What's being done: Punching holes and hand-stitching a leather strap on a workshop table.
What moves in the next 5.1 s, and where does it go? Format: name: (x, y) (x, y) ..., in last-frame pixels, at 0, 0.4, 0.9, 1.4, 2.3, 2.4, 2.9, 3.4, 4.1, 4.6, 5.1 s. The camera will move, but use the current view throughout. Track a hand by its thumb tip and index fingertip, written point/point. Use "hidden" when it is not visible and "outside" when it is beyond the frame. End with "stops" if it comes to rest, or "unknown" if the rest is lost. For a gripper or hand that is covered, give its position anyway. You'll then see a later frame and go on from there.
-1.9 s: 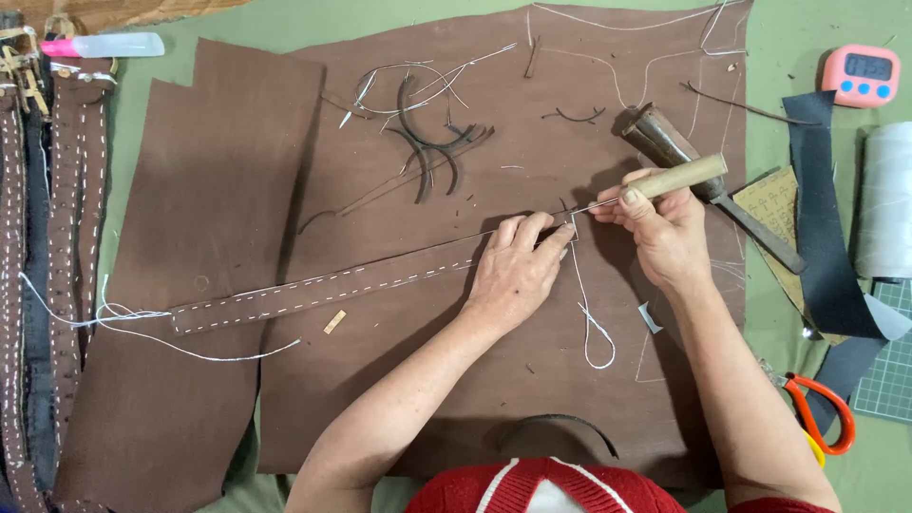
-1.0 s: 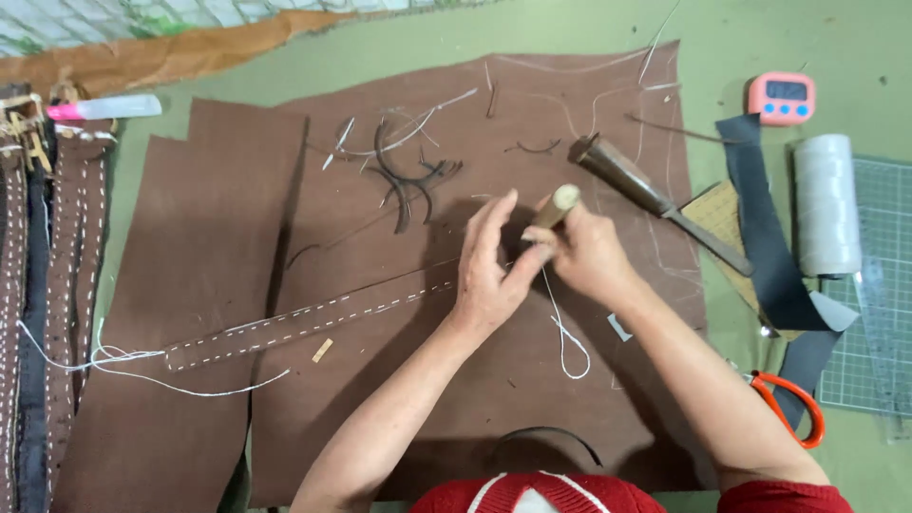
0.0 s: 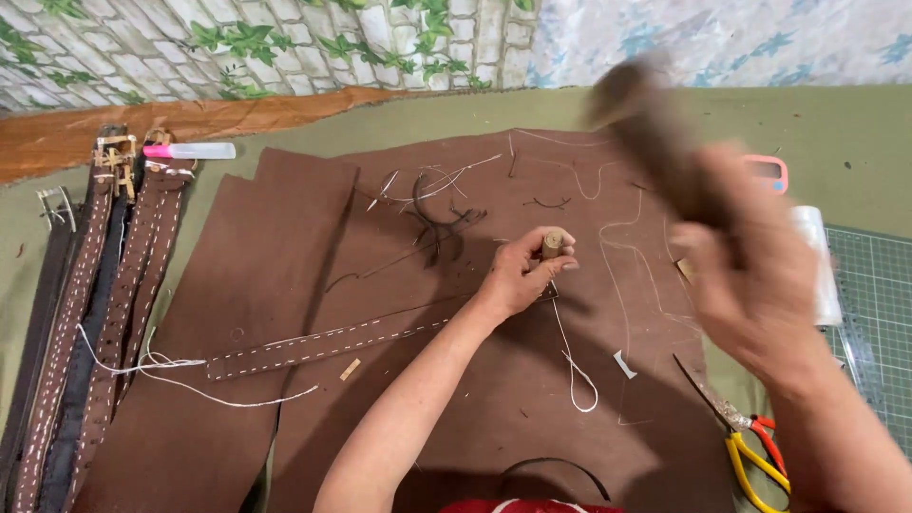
wooden-handled stitching awl: (551, 248) (556, 253) (560, 253) (562, 263) (567, 271) (574, 279) (586, 278) (580, 304) (573, 321) (579, 335) (582, 322)
chisel with thick dark wooden handle: (684, 178) (706, 153) (796, 168) (593, 251) (683, 250) stops
left hand: (572, 261)/(569, 246) (573, 260)/(575, 252) (574, 268)/(576, 257) (585, 275)/(564, 274) (581, 282)/(586, 261) (577, 293)/(575, 259) (549, 287)/(551, 264) (545, 289)/(542, 270) (544, 290)/(545, 272) (541, 284)/(547, 273) (544, 278)/(544, 270)
right hand: (691, 235)/(713, 164) (724, 210)/(748, 145) (777, 248)/(855, 169) (606, 290)/(598, 229) (563, 290)/(561, 250) (574, 293)/(571, 268) (572, 283)/(594, 266) (588, 334)/(589, 334) (574, 331)/(569, 308) (579, 328)/(565, 323) (568, 334)/(581, 311)

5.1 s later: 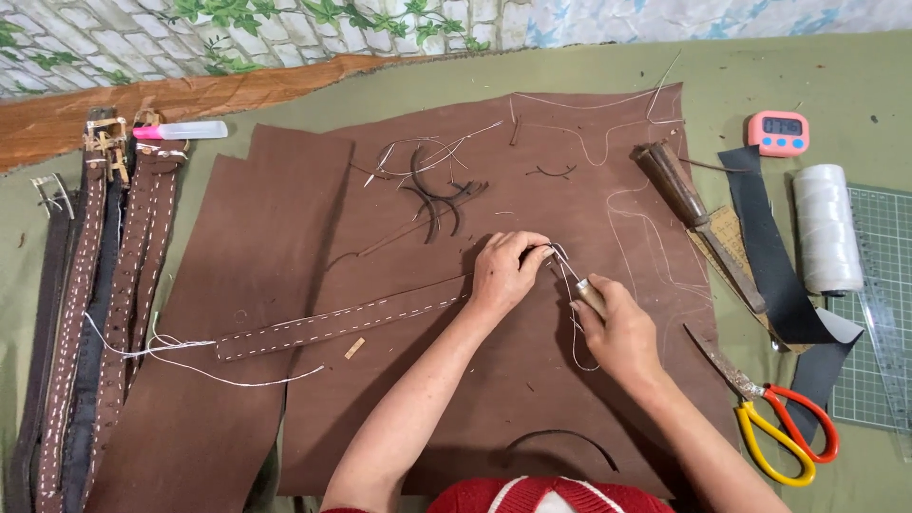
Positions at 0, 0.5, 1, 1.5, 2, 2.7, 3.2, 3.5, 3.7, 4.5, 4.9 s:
wooden-handled stitching awl: (589, 295) (587, 307) (588, 302) (579, 301) (578, 302) (575, 298) (567, 306) stops
right hand: (574, 308)/(588, 283) (591, 291)/(579, 287) (591, 283)/(582, 289) (569, 308)/(582, 281) (579, 304)/(576, 292) (572, 302)/(574, 288) (562, 319)/(570, 295) (572, 315)/(577, 293) (573, 315)/(578, 295) (578, 310)/(565, 296) (576, 310)/(568, 293)

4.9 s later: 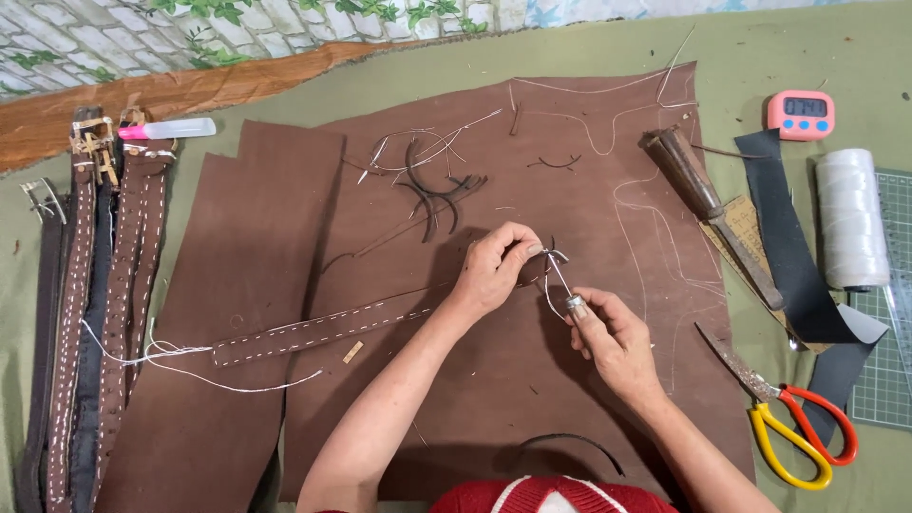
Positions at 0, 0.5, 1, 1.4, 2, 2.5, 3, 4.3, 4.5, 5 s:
wooden-handled stitching awl: (576, 306) (576, 308) (578, 308) (580, 305) (575, 303) (579, 305) (566, 343) (559, 284) stops
left hand: (537, 243)/(538, 244) (557, 247)/(554, 247) (554, 247)/(553, 248) (545, 249)/(551, 244) (543, 255)/(545, 249) (544, 253)/(543, 251) (506, 229)/(510, 233) (521, 234)/(525, 225) stops
right hand: (581, 311)/(573, 293) (576, 313)/(571, 293) (579, 314)/(575, 295) (582, 308)/(575, 290) (566, 308)/(565, 292) (566, 316)/(569, 298) (559, 360)/(561, 333) (546, 288)/(549, 267) stops

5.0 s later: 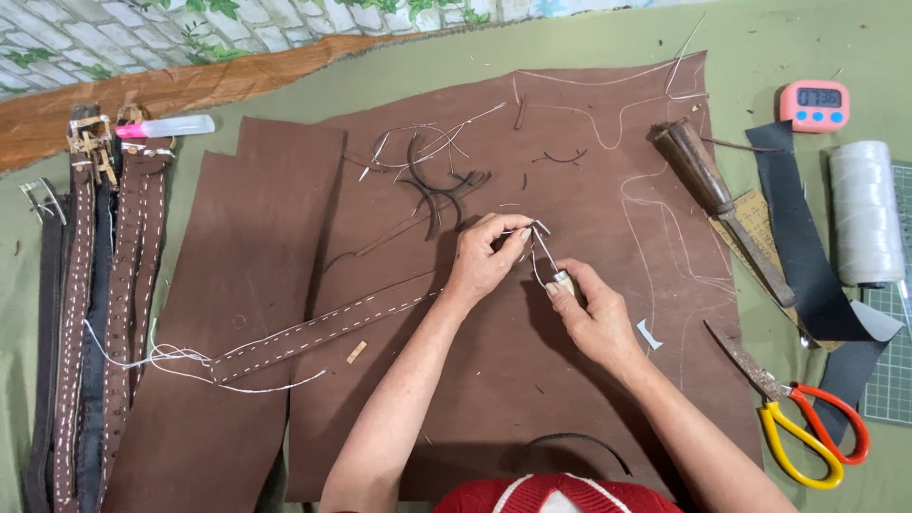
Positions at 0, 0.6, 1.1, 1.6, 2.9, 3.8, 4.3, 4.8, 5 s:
wooden-handled stitching awl: (563, 284) (543, 268) (551, 267) (570, 292) hidden hidden hidden hidden hidden
brown leather strap with white stitching: (376, 306) (375, 309) (381, 308) (392, 309) (409, 296) stops
left hand: (526, 233)/(531, 223) (529, 231)/(528, 223) (542, 248)/(547, 248) (557, 262)/(561, 269) (575, 281)/(568, 269) (570, 299)/(559, 285) (568, 285)/(567, 285) (566, 283)/(562, 283) (563, 281)/(560, 280)
right hand: (551, 287)/(552, 266) (540, 274)/(535, 256) (542, 267)/(545, 224) (578, 243)/(556, 269) (587, 245)/(566, 280) (579, 256)/(565, 291) (582, 255)/(571, 299) (578, 248)/(567, 289) (576, 250)/(560, 286)

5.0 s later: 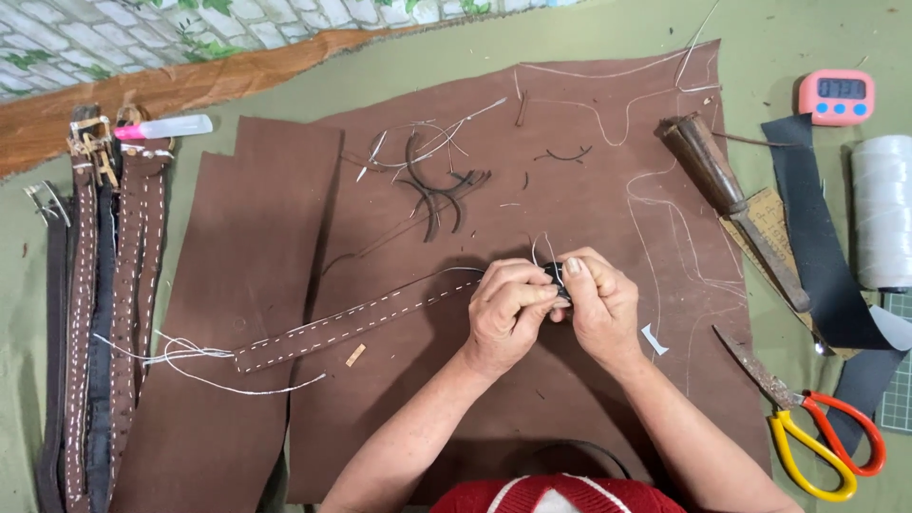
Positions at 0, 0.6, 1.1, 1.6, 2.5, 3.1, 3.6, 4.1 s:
wooden-handled stitching awl: hidden (580, 334) (579, 347) (575, 345) (571, 350) (570, 343) (563, 347) (568, 340)
brown leather strap with white stitching: (398, 302) (398, 324) stops
left hand: (558, 292)/(554, 292) (542, 276)/(550, 265) (543, 294)/(561, 283) (535, 287)/(541, 285) (536, 280)/(543, 280) (530, 288)/(535, 288) (526, 283)/(529, 291) (527, 282)/(528, 287)
right hand: (573, 259)/(556, 296) (577, 347)/(570, 330) (575, 357)/(568, 351) (570, 355)/(566, 351) (567, 361)/(560, 354) (565, 352)/(565, 353) (557, 362)/(557, 357) (563, 349)/(559, 346)

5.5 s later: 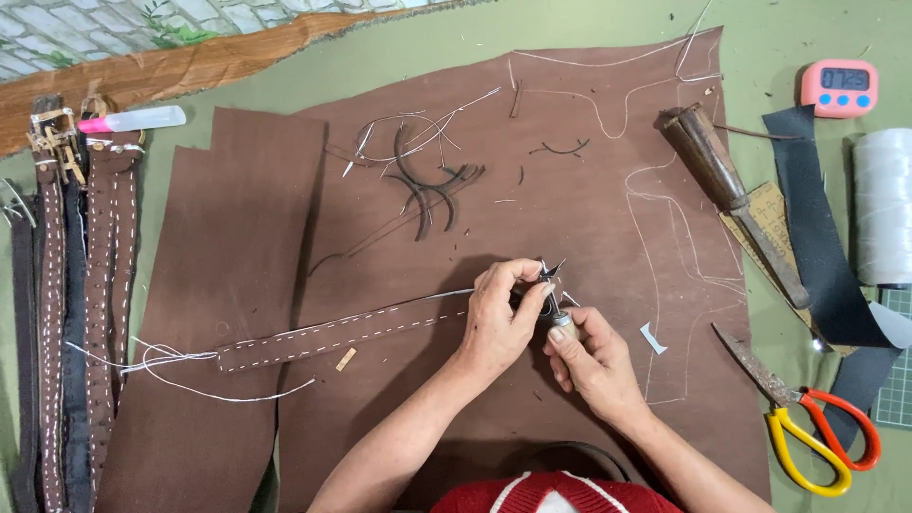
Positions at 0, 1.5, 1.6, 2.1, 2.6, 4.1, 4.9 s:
left hand: (544, 287)/(534, 273) (537, 270)/(531, 270) (538, 271)/(532, 269) (540, 276)/(521, 244) (547, 280)/(540, 268) (536, 272)/(538, 275) (528, 277)/(528, 278)
right hand: (555, 331)/(554, 330) (549, 326)/(543, 317) (551, 325)/(544, 317) (557, 324)/(551, 315) (555, 325)/(551, 314) (553, 333)/(556, 311) (556, 339)/(561, 341)

